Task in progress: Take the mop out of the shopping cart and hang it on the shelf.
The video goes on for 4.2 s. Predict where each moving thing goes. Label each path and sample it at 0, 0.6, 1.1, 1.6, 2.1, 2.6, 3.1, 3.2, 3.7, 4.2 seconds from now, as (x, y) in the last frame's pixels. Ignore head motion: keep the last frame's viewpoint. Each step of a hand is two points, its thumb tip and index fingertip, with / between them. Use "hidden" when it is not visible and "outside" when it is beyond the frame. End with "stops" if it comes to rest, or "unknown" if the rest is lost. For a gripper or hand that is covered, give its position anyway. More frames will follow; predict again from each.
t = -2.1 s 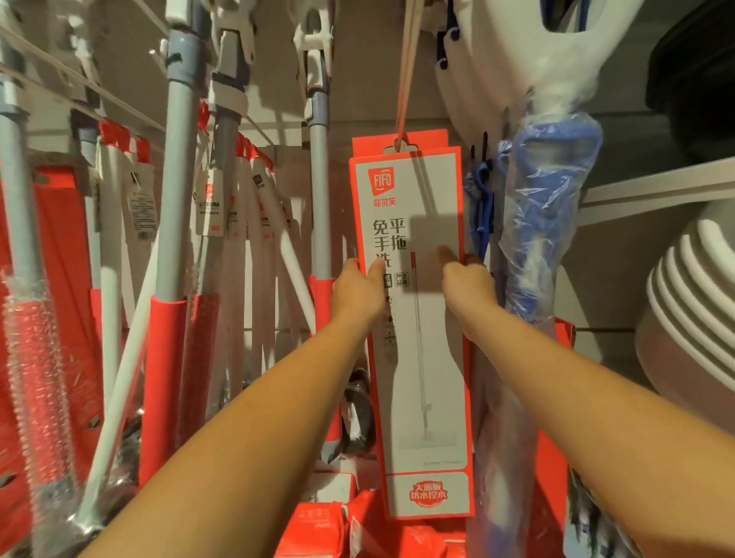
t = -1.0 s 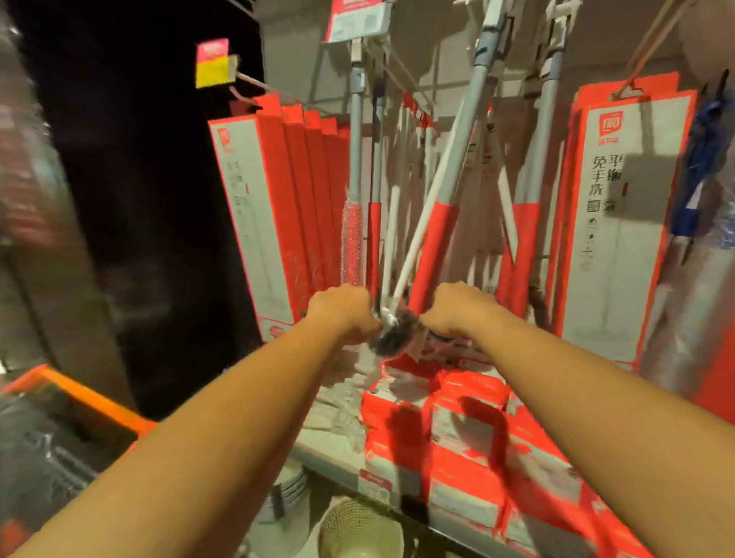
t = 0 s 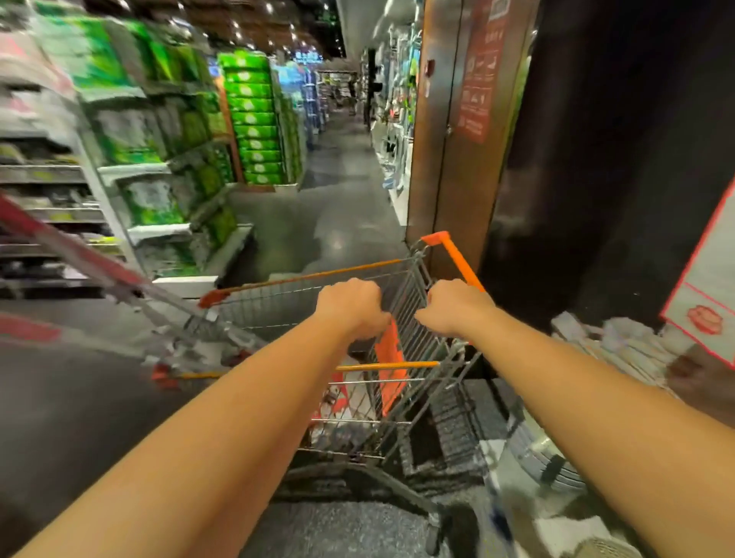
sponge mop with gray pole and wrapped red grip: (212, 322) (212, 322) (212, 322) (212, 322) (202, 332) (205, 308) (183, 274) (181, 266) (165, 227) (210, 196)
left hand: (389, 311)/(374, 307) (241, 312)/(230, 313) (242, 301)/(234, 300) (241, 317)/(239, 307) (234, 334)/(234, 333) (226, 312)/(223, 309) (211, 279)/(212, 277) (214, 275)/(211, 270) (223, 235)/(219, 225) (285, 205)/(281, 191)
right hand: (418, 308)/(430, 308) (276, 313)/(287, 313) (256, 314)/(267, 317) (259, 333)/(265, 340) (264, 339)/(264, 355) (250, 323)/(255, 326) (253, 285)/(273, 300) (255, 276)/(278, 291) (258, 213)/(298, 226) (320, 164)/(352, 174)

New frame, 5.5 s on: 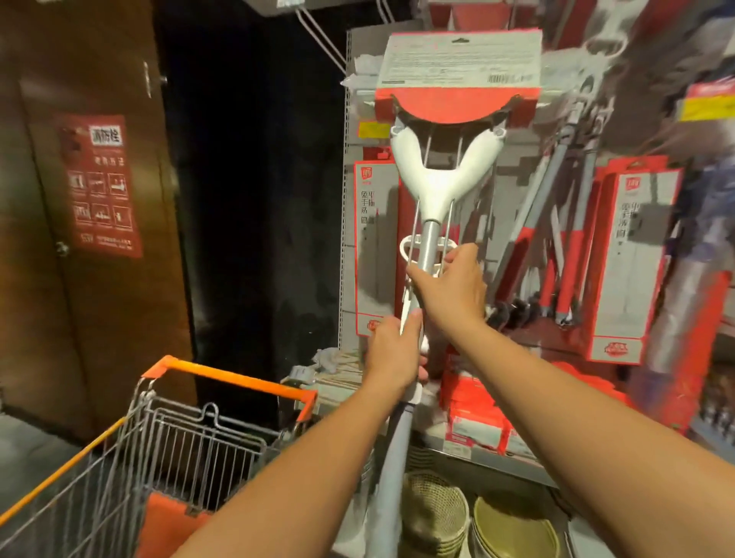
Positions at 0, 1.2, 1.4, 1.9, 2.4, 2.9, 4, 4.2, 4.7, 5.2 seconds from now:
sponge mop with gray pole and wrapped red grip: (409, 391) (283, 242) (275, 235) (303, 200) (335, 192) (319, 165) (336, 143) (331, 140) (308, 143) (311, 147)
left hand: (417, 309)/(418, 337) (324, 235)/(337, 244) (321, 240)/(331, 249) (329, 207)/(341, 214) (350, 198)/(361, 202) (338, 171)/(349, 179) (346, 142)/(356, 148) (344, 139)/(353, 146) (323, 141)/(332, 146) (329, 146)/(338, 152)
right hand: (412, 263)/(447, 260) (326, 264)/(305, 293) (323, 257)/(301, 286) (334, 223)/(319, 253) (352, 212)/(335, 237) (340, 183)/(324, 198) (350, 151)/(336, 164) (346, 148)/(333, 160) (326, 151)/(314, 166) (332, 155)/(319, 169)

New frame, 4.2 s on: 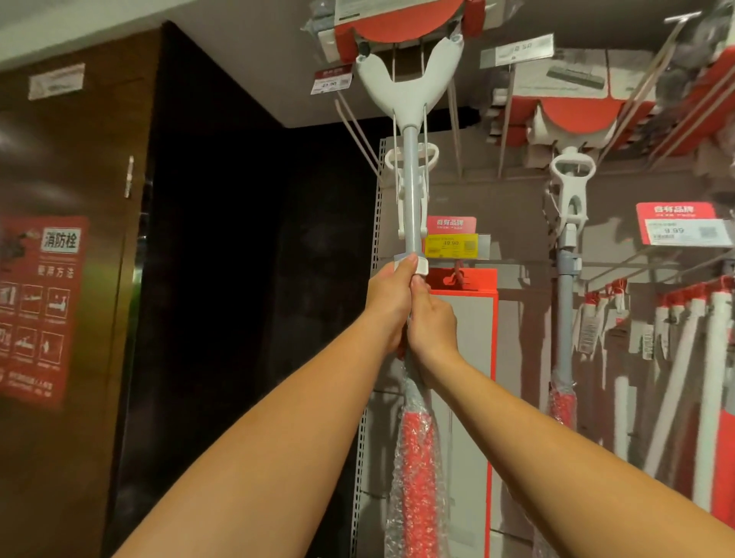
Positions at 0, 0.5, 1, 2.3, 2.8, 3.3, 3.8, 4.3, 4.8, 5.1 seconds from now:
sponge mop with gray pole and wrapped red grip: (415, 266) (372, 268) (382, 275) (378, 273) (377, 266) (378, 279) (373, 284) (380, 294) (376, 309) (374, 314)
left hand: (414, 259)/(427, 269) (373, 261)/(385, 267) (382, 268)/(395, 277) (378, 260)/(376, 244) (377, 251)/(379, 239) (377, 264)/(382, 252) (372, 266)/(374, 252) (381, 280)/(388, 270) (377, 295)/(380, 285) (376, 300)/(381, 297)
right hand: (420, 274)/(392, 293) (379, 277)/(356, 300) (387, 283)/(362, 304) (378, 280)/(362, 311) (379, 276)/(358, 306) (377, 287)/(358, 308) (371, 292)/(355, 310) (376, 301)/(365, 329) (375, 317)/(361, 338) (373, 322)/(358, 337)

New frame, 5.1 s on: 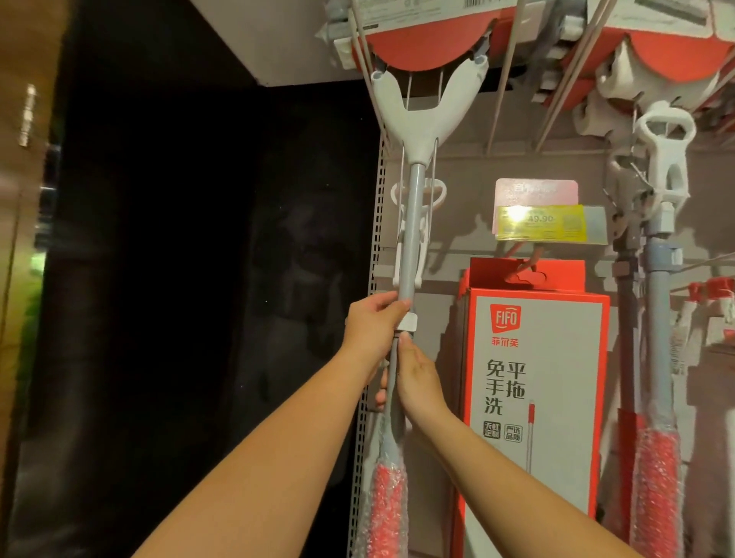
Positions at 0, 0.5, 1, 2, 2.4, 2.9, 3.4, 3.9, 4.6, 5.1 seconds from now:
sponge mop with gray pole and wrapped red grip: (405, 322) (401, 324) (402, 322) (406, 326) (404, 326) (417, 331) stops
left hand: (408, 301)/(415, 297) (397, 304)/(401, 297) (398, 359)/(405, 357) (400, 367)/(411, 368) (390, 362)/(397, 365) (342, 427)/(329, 427) outside unknown
right hand: (401, 333)/(378, 353) (416, 287)/(406, 288) (412, 287)/(398, 300) (413, 289)/(406, 308) (411, 320)/(409, 330) (378, 409)/(382, 406) outside unknown

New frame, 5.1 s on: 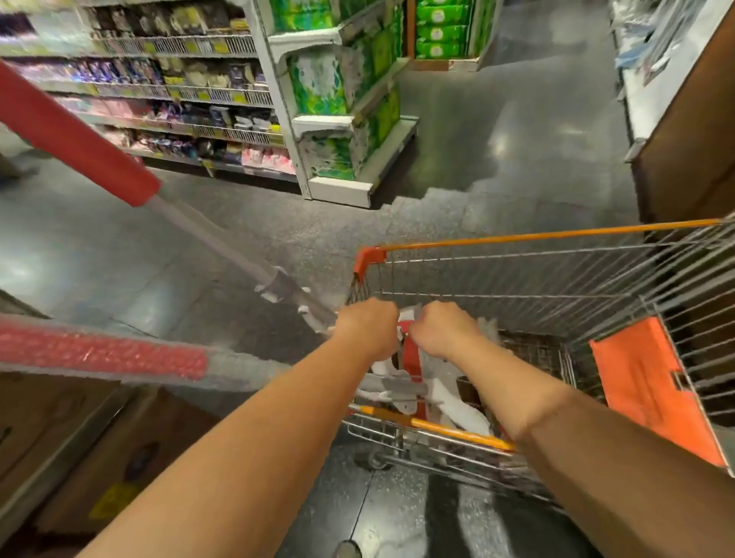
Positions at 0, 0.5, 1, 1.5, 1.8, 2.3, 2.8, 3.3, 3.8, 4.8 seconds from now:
sponge mop with gray pole and wrapped red grip: (299, 379) (299, 379) (305, 351) (301, 353) (282, 382) outside hidden hidden hidden hidden
left hand: (387, 331)/(389, 321) (394, 391)/(386, 384) (385, 390)/(386, 379) (417, 391)/(409, 375) (439, 381)/(442, 341) (585, 417)/(558, 387) unknown
right hand: (413, 325)/(420, 330) (422, 378)/(434, 386) (409, 380)/(415, 389) (452, 354)/(457, 371) (489, 330)/(511, 347) (679, 314)/(720, 334) unknown

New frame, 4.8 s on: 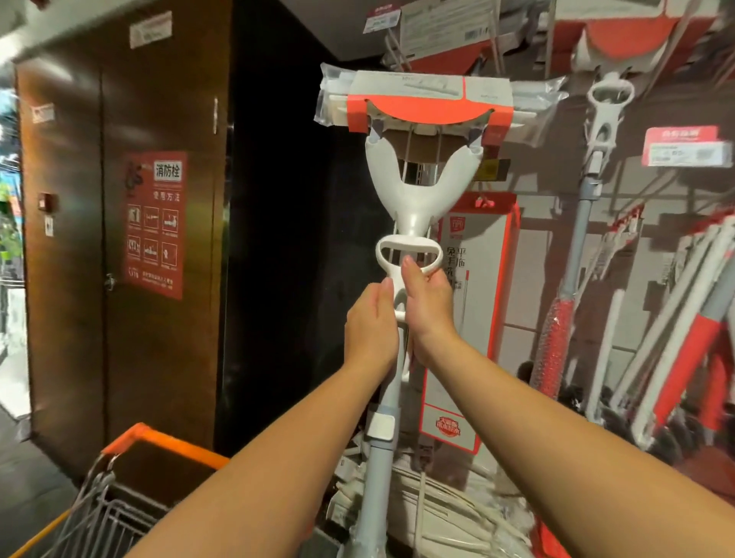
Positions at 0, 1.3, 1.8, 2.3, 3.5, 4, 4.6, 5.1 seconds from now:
sponge mop with gray pole and wrapped red grip: (382, 426) (368, 240) (399, 222) (402, 211) (421, 201) (423, 188) (420, 213) (411, 235)
left hand: (384, 278)/(402, 299) (366, 111)/(379, 130) (390, 108)/(403, 123) (393, 112)/(404, 124) (413, 105)/(422, 119) (417, 89)/(426, 99) (409, 125)/(417, 136) (412, 160)/(418, 171)
right hand: (406, 259)/(399, 261) (382, 96)/(383, 102) (402, 92)/(406, 96) (404, 99)/(405, 103) (422, 92)/(419, 100) (429, 78)/(429, 85) (418, 116)/(419, 113) (421, 152)/(420, 152)

